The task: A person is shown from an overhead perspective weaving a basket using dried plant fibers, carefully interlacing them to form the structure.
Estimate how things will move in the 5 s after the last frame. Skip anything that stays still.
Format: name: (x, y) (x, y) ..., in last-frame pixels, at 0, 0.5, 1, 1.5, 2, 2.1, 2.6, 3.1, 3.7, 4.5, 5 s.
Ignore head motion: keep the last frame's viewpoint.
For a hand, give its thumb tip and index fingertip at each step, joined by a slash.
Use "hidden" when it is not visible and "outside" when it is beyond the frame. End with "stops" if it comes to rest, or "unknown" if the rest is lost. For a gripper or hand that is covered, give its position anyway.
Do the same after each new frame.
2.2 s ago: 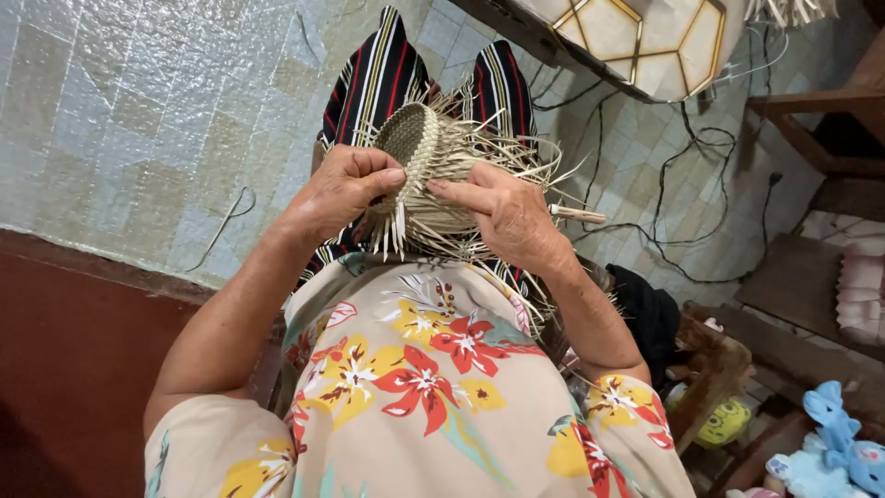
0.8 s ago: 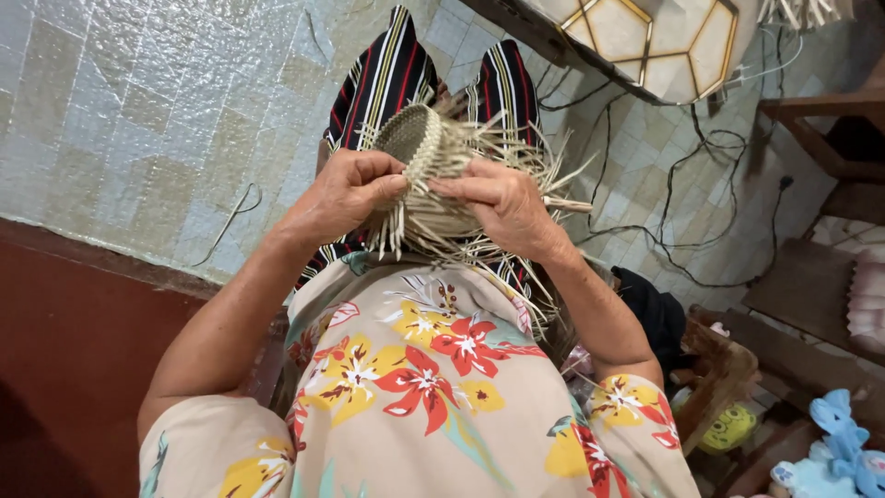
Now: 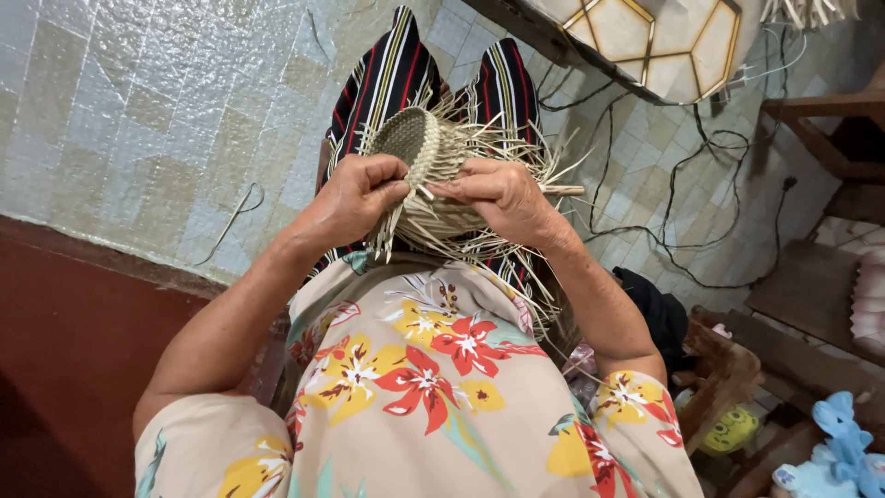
metal weaving tool with wooden handle: (545, 188) (542, 190) (539, 199) (535, 201) (534, 201) (534, 203) (535, 200) (540, 200) (546, 196) (557, 181) (561, 175)
left hand: (408, 194)/(403, 198) (406, 185)/(406, 194) (405, 177)/(403, 174) (394, 157)/(398, 167) (370, 180)/(375, 181) (365, 173)/(372, 183) (374, 183)/(386, 182) (393, 201)/(399, 189) (403, 196)/(396, 181) (418, 189)/(407, 179) (415, 193)/(404, 181)
right hand: (458, 192)/(436, 192) (450, 193)/(432, 193) (450, 196)/(428, 193) (442, 199)/(421, 197) (447, 200)/(417, 195) (449, 202)/(419, 194) (444, 200)/(426, 200) (448, 198)/(432, 198) (452, 192)/(442, 195) (457, 187)/(455, 192) (464, 189)/(444, 193)

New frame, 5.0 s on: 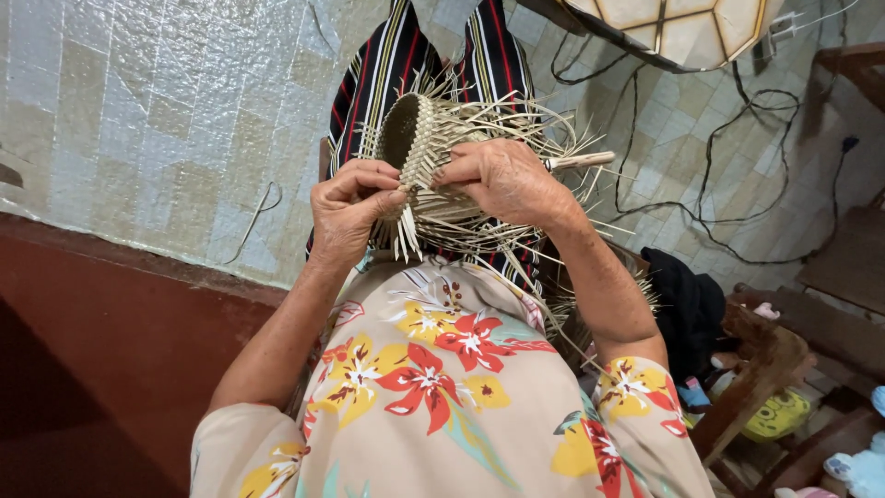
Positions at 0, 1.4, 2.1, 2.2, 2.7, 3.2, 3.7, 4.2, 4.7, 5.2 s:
metal weaving tool with wooden handle: (555, 163) (482, 186) (480, 185) (480, 183) (478, 179) (476, 179) (473, 180) (466, 182) (436, 153) (444, 141)
right hand: (453, 185)/(431, 190) (440, 195)/(445, 189) (437, 197)/(437, 187) (438, 194)/(434, 188) (437, 191)/(441, 185) (438, 194)/(442, 188) (435, 193)/(435, 187) (414, 192)/(411, 175) (410, 157)/(419, 159) (416, 145)/(421, 150)

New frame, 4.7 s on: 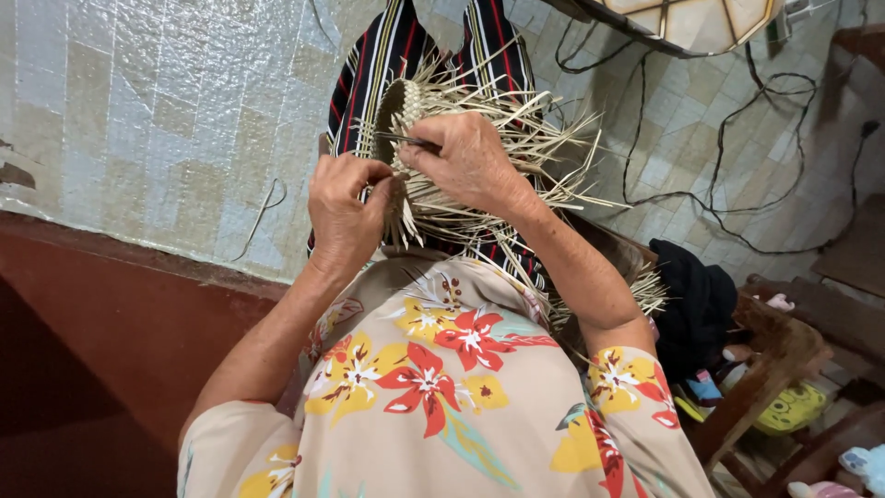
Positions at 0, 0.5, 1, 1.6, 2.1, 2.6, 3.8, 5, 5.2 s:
partly woven straw basket: (434, 149) (432, 150) (425, 143) (410, 143) (406, 149) (406, 150) (411, 152) (422, 149) (422, 148)
metal weaving tool with wooden handle: (431, 147) (439, 135) (465, 153) (534, 176) (533, 171) (532, 174) (547, 191) (495, 192) (488, 186)
left hand: (392, 180)/(389, 175) (387, 184)/(388, 163) (383, 178)/(381, 157) (369, 173)/(375, 159) (373, 177)/(373, 161) (377, 180)/(374, 165) (385, 188)/(386, 160) (397, 195)/(400, 157) (398, 190)/(399, 156)
right hand: (405, 151)/(415, 153) (411, 139)/(416, 144) (414, 168)/(426, 138) (435, 180)/(403, 171) (440, 181)/(391, 181) (435, 185)/(387, 192) (448, 184)/(411, 183) (424, 198)/(433, 186) (424, 185)/(428, 177)

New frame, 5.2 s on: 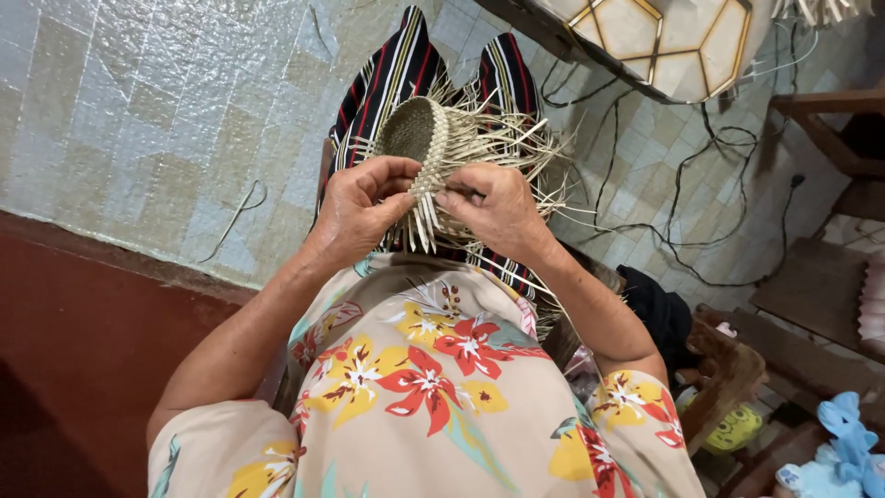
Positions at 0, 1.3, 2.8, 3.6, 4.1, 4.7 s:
metal weaving tool with wooden handle: (505, 202) (567, 207) (545, 186) (538, 191) (529, 199) (530, 205)
left hand: (416, 200)/(420, 168) (413, 197)/(406, 167) (411, 193)/(413, 163) (408, 197)/(409, 195) (394, 183)/(394, 186) (391, 182)/(378, 176)
right hand: (444, 197)/(448, 189) (474, 200)/(438, 194) (460, 196)/(437, 192) (435, 190)/(430, 192) (428, 197)/(420, 199) (430, 200)/(419, 202)

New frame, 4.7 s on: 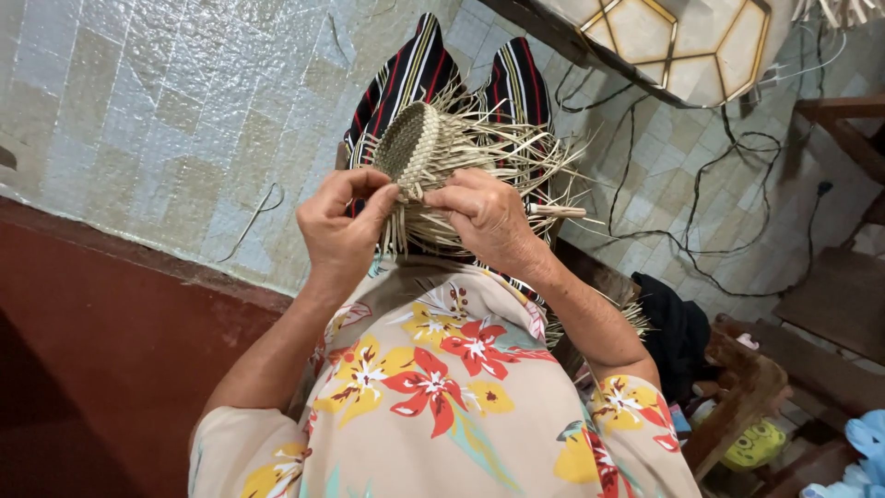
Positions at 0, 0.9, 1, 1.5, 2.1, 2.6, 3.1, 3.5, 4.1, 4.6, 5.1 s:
partly woven straw basket: (438, 166) (441, 166) (438, 166) (450, 163) (452, 163) (459, 161) stops
metal weaving tool with wooden handle: (536, 209) (538, 214) (536, 215) (548, 219) (541, 225) (549, 227) (549, 229) (553, 219) (555, 206) stops
left hand: (398, 184)/(386, 179) (414, 205)/(401, 198) (403, 192)/(388, 187) (425, 201)/(421, 197) (420, 185)/(416, 178) (427, 199)/(426, 189) (433, 198)/(427, 196) (433, 199)/(432, 190) (435, 203)/(434, 196) stops
right hand: (437, 202)/(426, 204) (441, 203)/(432, 202) (441, 203)/(432, 205) (452, 198)/(443, 195) (447, 201)/(437, 199) (458, 196)/(450, 194) (457, 195)/(449, 193) (460, 199)/(453, 194) (467, 196)/(457, 192) (465, 201)/(457, 192) (464, 204)/(456, 196)

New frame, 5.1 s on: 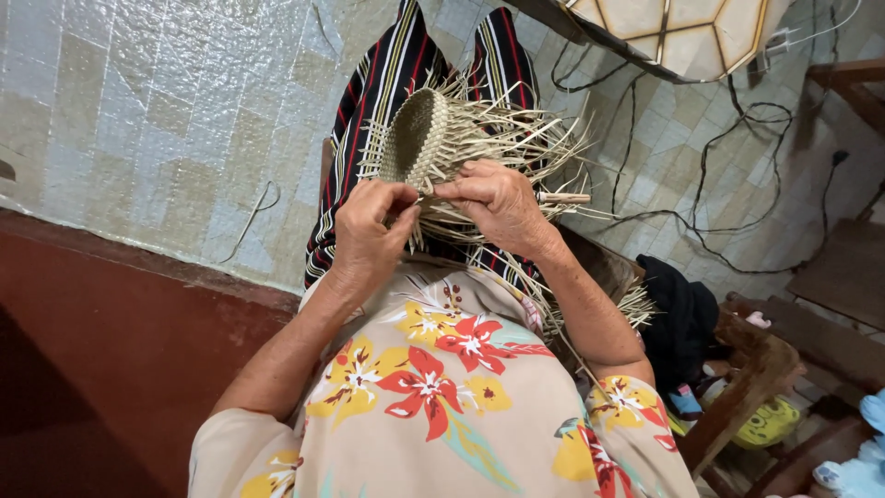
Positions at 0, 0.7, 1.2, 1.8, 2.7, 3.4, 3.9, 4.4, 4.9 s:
left hand: (419, 205)/(415, 195) (414, 196)/(417, 185) (409, 190)/(397, 187) (407, 187)/(405, 182) (399, 195)/(397, 197) (404, 201)/(403, 201) (406, 203)/(406, 203) (410, 189)/(408, 193) (408, 200)/(406, 199)

